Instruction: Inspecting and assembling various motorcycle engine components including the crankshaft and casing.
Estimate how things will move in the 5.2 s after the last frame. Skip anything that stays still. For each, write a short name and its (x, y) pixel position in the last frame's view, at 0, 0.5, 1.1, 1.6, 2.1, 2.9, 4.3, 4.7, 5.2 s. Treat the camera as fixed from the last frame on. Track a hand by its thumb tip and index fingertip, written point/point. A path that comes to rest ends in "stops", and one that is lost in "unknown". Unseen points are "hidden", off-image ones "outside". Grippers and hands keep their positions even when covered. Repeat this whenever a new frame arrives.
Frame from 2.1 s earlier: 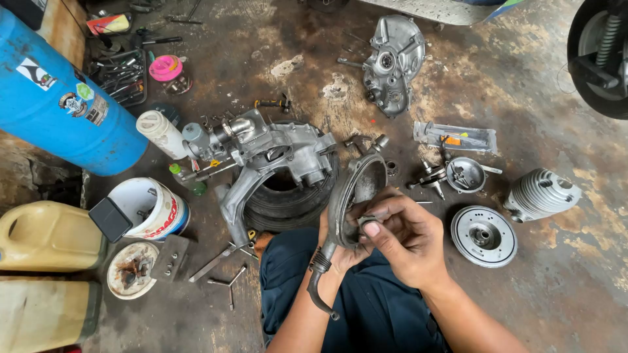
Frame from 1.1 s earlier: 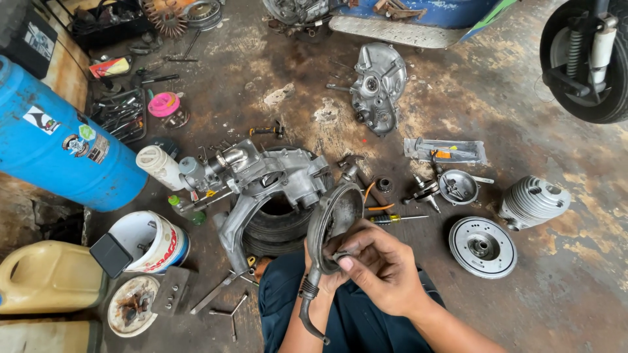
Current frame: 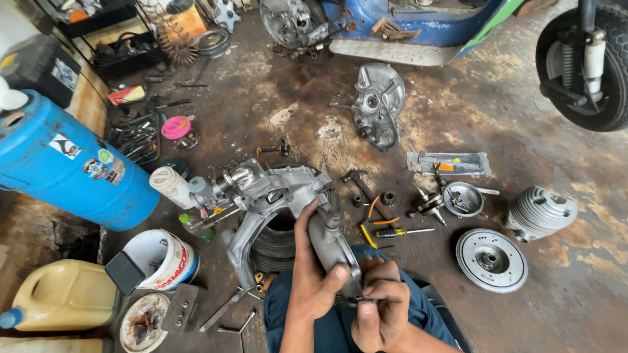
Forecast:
dull grey round clutch cover with lever: (332, 247) (320, 246) (317, 229) (309, 236) (308, 241) (295, 242) (322, 249) (322, 248) (300, 246)
small dark metal piece: (366, 299) (360, 288) (355, 276) (334, 262) (333, 264) (385, 210) (361, 250) (361, 249) (389, 229)
left hand: (345, 268)/(313, 203) (344, 268)/(313, 206) (344, 242)/(310, 196) (316, 220)/(301, 199) (317, 224)/(300, 203) (324, 259)/(292, 214) (353, 273)/(319, 230) (353, 273)/(319, 228) (275, 259)/(277, 200)
right hand: (366, 304)/(371, 293) (354, 301)/(360, 291) (354, 278)/(355, 270) (333, 268)/(332, 263) (332, 271)/(331, 265) (386, 213)/(387, 213) (363, 255)/(361, 250) (364, 254)/(362, 249) (393, 235)/(390, 229)

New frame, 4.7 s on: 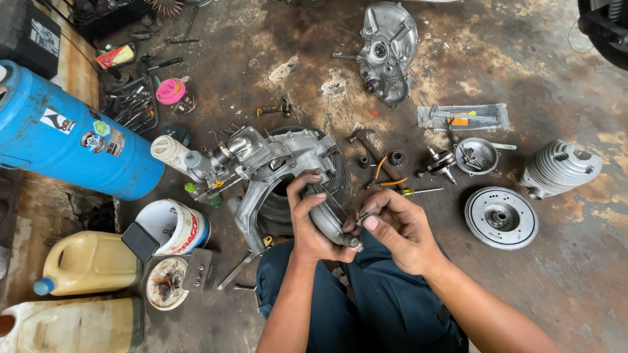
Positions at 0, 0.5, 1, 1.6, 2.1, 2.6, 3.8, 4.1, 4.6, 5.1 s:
dull grey round clutch cover with lever: (326, 216) (302, 215) (285, 214) (298, 183) (310, 189) (305, 191) (311, 193) stops
small dark metal piece: (367, 216) (397, 193) (398, 192) hidden hidden hidden hidden hidden hidden hidden
left hand: (360, 239)/(321, 196) (276, 232)/(275, 168) (236, 242)/(258, 165) (252, 187)/(275, 168) (283, 186)/(282, 181) (279, 191)/(278, 185) (286, 195)/(285, 191) stops
right hand: (370, 221)/(368, 215) (402, 199)/(399, 192) (399, 196)/(396, 189) (382, 194)/(380, 193) (395, 180)/(388, 186) (388, 205)/(385, 182) (400, 167)/(383, 187) (382, 203)/(382, 186) (421, 165)/(391, 181) (396, 177)/(388, 186)

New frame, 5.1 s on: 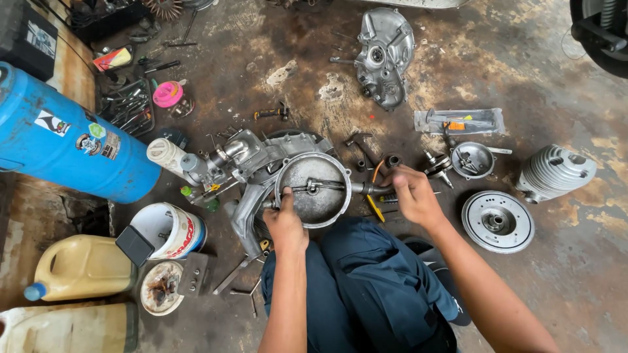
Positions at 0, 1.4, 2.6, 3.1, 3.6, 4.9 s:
right hand: (394, 174)/(386, 184) (384, 191)/(384, 178) (395, 165)/(384, 182) (398, 191)/(380, 179) (397, 176)/(389, 182) (422, 148)/(392, 176)

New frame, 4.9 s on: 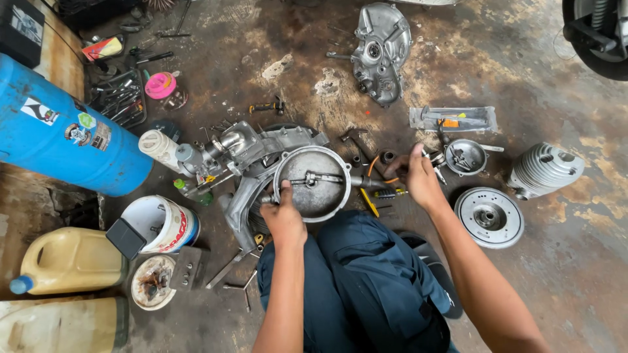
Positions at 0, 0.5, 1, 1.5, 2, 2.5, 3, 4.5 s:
dull grey round clutch cover with lever: (312, 182) (314, 183) (310, 181) (313, 183) (308, 184) (299, 181) (314, 182) (389, 196)
shiny silver clutch cover with loose parts: (465, 157) (465, 157) (465, 157) (465, 157) (465, 157) (465, 157) (465, 157) (445, 156)
left hand: (287, 183)/(287, 182) (288, 184)/(289, 180) (284, 182)/(282, 184) (287, 183)/(287, 183) (282, 185)/(282, 186) (273, 184)/(276, 182) (287, 182)/(287, 183) (382, 179)/(373, 177)
right hand: (420, 144)/(390, 172) (401, 169)/(389, 179) (402, 186)/(388, 176) (397, 161)/(385, 181) (383, 190)/(378, 178) (433, 167)/(393, 158) (401, 162)/(388, 175) (457, 167)/(462, 172)

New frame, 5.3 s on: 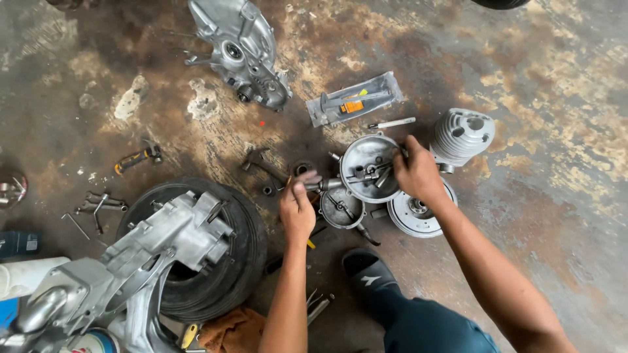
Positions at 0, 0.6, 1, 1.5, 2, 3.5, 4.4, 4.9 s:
shiny silver clutch cover with loose parts: (372, 169) (364, 186) (372, 188) (336, 212) (284, 201) (274, 203) (283, 209) (283, 209)
left hand: (298, 180)/(312, 172) (290, 205)/(298, 198) (278, 225)/(287, 203) (301, 194)/(329, 191) (256, 215)/(273, 199) (251, 223)/(257, 208) (263, 212)/(260, 205) (269, 217)/(266, 208)
right hand: (396, 152)/(399, 146) (385, 163)/(387, 154) (390, 160)/(389, 148) (322, 184)/(317, 158) (336, 267)/(345, 237) (334, 257)/(337, 230) (372, 211)/(358, 204) (361, 200)/(356, 208)

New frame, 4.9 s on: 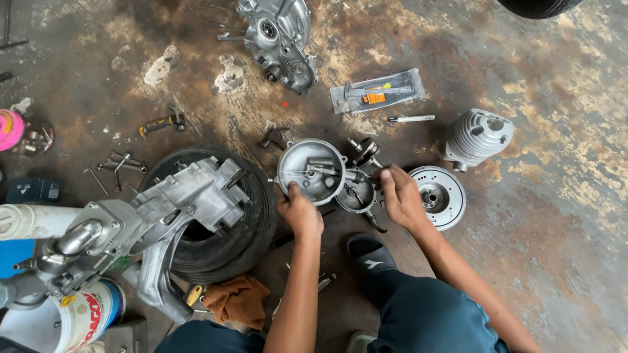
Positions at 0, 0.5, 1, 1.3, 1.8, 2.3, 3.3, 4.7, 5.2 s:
shiny silver clutch cover with loose parts: (311, 172) (311, 168) (313, 168) (316, 171) (311, 171) (308, 171) (315, 177) (310, 174) (359, 138)
left hand: (292, 183)/(289, 175) (291, 179)/(287, 171) (292, 180)/(285, 171) (294, 181)/(298, 179) (290, 181)/(289, 174) (288, 182)/(291, 180) (295, 185)/(294, 181) (290, 184)/(292, 178) (313, 150)/(315, 151)
right hand: (386, 172)/(378, 181) (389, 170)/(373, 174) (387, 173)/(377, 172) (396, 168)/(380, 182) (389, 173)/(386, 190) (381, 188)/(374, 172) (390, 171)/(380, 189) (391, 182)/(380, 177) (411, 163)/(411, 166)

